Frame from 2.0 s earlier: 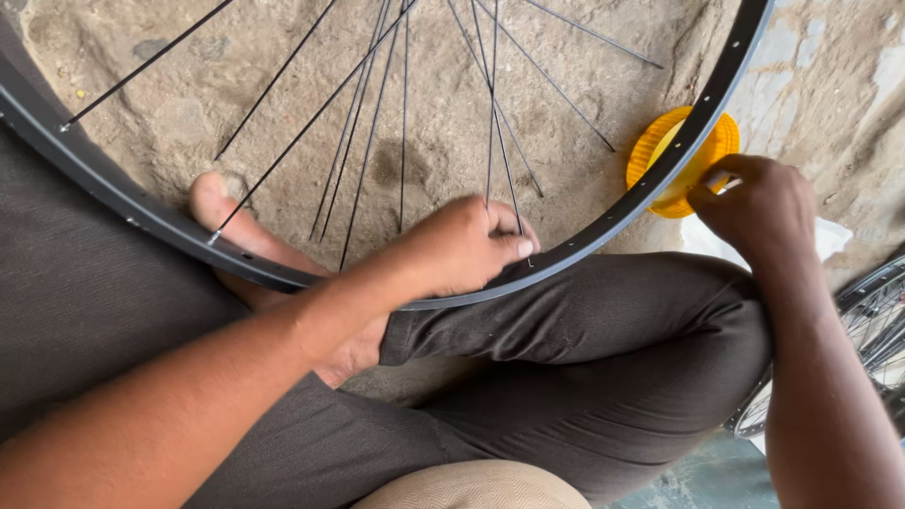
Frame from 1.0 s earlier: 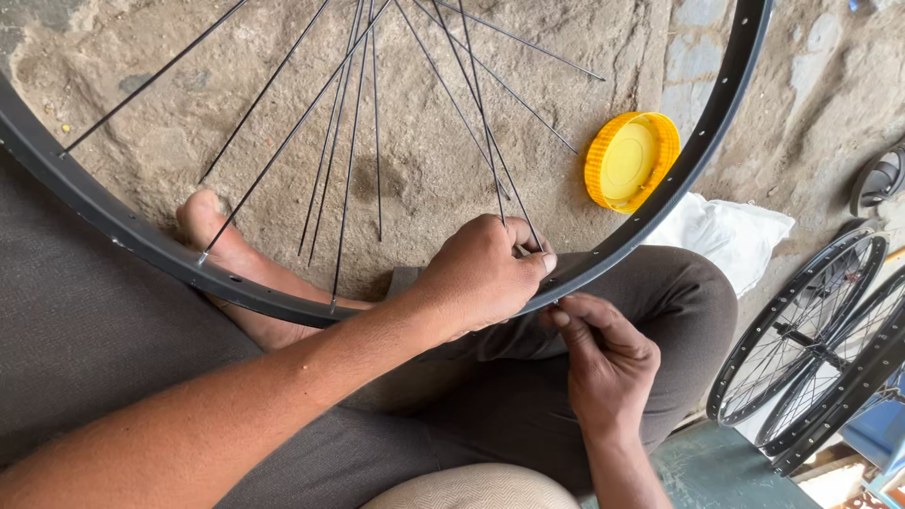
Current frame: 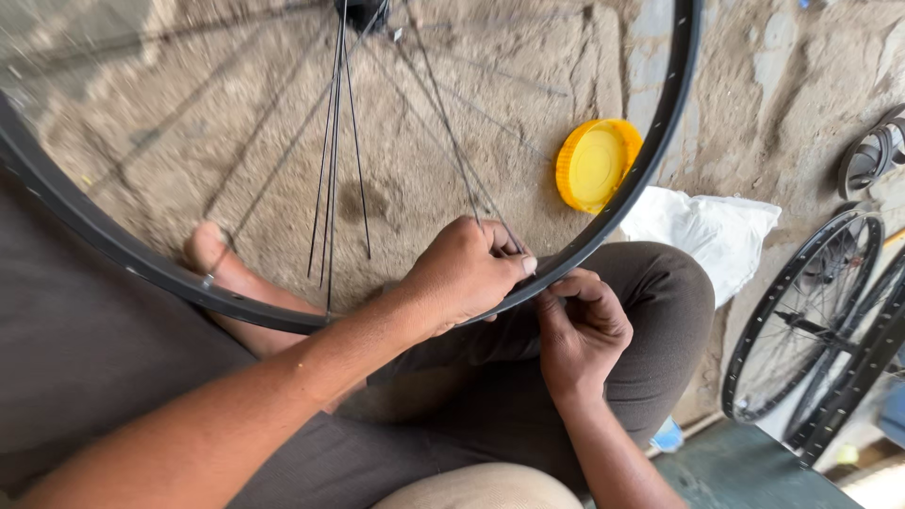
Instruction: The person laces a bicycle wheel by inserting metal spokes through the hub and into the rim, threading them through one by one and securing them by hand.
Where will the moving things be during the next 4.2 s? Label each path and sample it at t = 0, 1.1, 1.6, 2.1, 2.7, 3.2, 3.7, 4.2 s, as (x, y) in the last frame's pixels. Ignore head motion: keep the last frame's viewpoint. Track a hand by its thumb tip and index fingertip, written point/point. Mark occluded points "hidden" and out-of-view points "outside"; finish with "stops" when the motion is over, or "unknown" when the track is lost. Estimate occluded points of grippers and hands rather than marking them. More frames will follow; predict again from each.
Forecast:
partly laced black bicycle wheel: (353, 78) (343, 30) outside outside outside outside (253, 13) outside
left hand: (530, 265)/(523, 271) (467, 236)/(454, 233) (478, 218)/(469, 212) (469, 230)/(462, 227) (452, 207)/(424, 192) (433, 232)/(424, 223) (476, 190)/(469, 190) (510, 131)/(514, 149)
right hand: (540, 289)/(552, 293) (466, 209)/(473, 206) (465, 199)/(471, 194) (464, 208)/(470, 203) (466, 223)/(469, 210) (515, 233)/(516, 210) (628, 141)/(632, 125) (590, 159)/(589, 148)

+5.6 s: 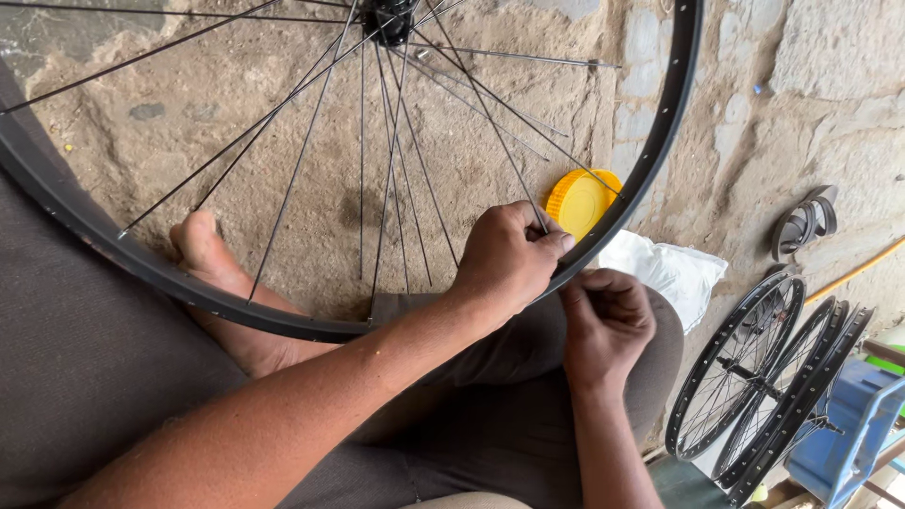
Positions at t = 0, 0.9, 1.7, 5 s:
partly laced black bicycle wheel: (368, 85) (366, 52) (372, 28) outside
left hand: (572, 236)/(559, 242) (533, 252)/(531, 246) (561, 263)/(547, 252) unknown
right hand: (571, 280)/(585, 279) (551, 273)/(550, 260) (554, 281)/(553, 271) (529, 268)/(529, 258)

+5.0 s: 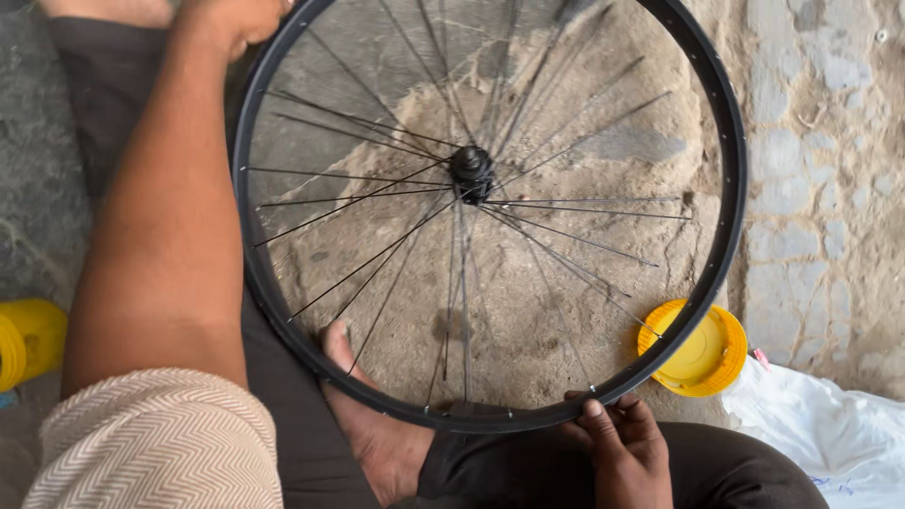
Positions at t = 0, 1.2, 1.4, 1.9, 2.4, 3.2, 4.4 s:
partly laced black bicycle wheel: (481, 181) (466, 192) (462, 194) (458, 200) (477, 192) (452, 221) (449, 260)
right hand: (594, 407)/(597, 396) (607, 409)/(604, 397) (609, 408)/(606, 400) (605, 403)/(599, 397) (606, 403)/(601, 396) (634, 405)/(622, 396) (636, 429)/(629, 424)

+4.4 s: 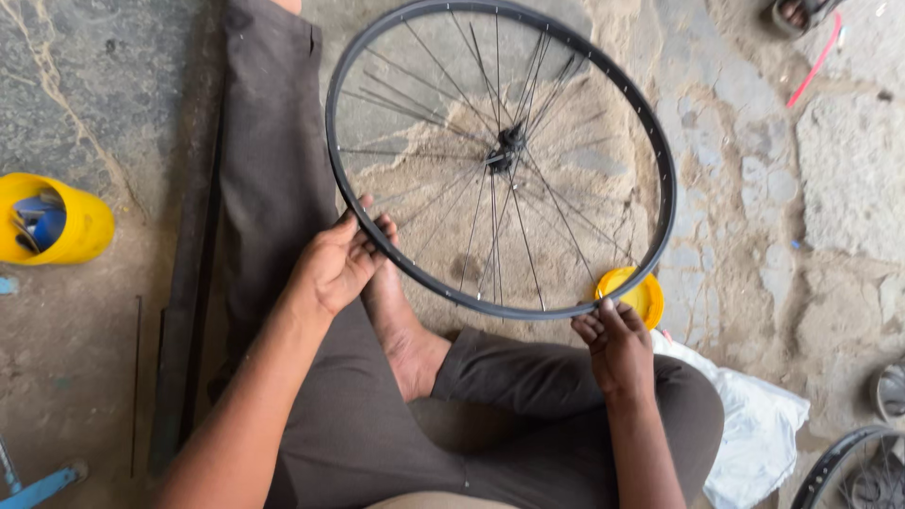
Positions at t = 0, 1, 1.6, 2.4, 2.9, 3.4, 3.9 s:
partly laced black bicycle wheel: (503, 153) (504, 154) (508, 145) (524, 142) (528, 140) (526, 150) (517, 153)
left hand: (349, 212)/(369, 200) (388, 277)/(415, 264) (392, 258)/(416, 248) (603, 288)/(585, 287) (579, 297)/(564, 297) (464, 294)/(464, 289) (517, 230)/(520, 228)
right hand: (608, 303)/(603, 302) (595, 300)/(592, 299) (594, 297)/(592, 296) (596, 306)/(592, 302) (634, 307)/(628, 308) (527, 336)/(531, 306) (457, 314)/(467, 303)

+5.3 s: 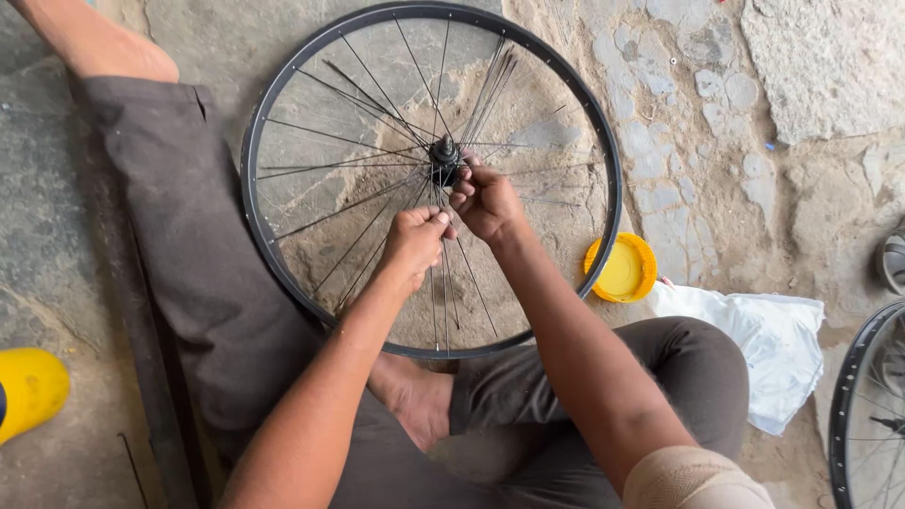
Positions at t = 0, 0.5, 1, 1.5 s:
partly laced black bicycle wheel: (437, 170) (439, 170) (442, 173) (415, 169)
left hand: (447, 212)/(455, 220) (451, 216)/(459, 220) (458, 217)/(464, 226) (504, 281)/(513, 274)
right hand: (474, 166)/(467, 156) (481, 158)/(475, 157) (443, 289)/(444, 264) (656, 260)/(650, 243)

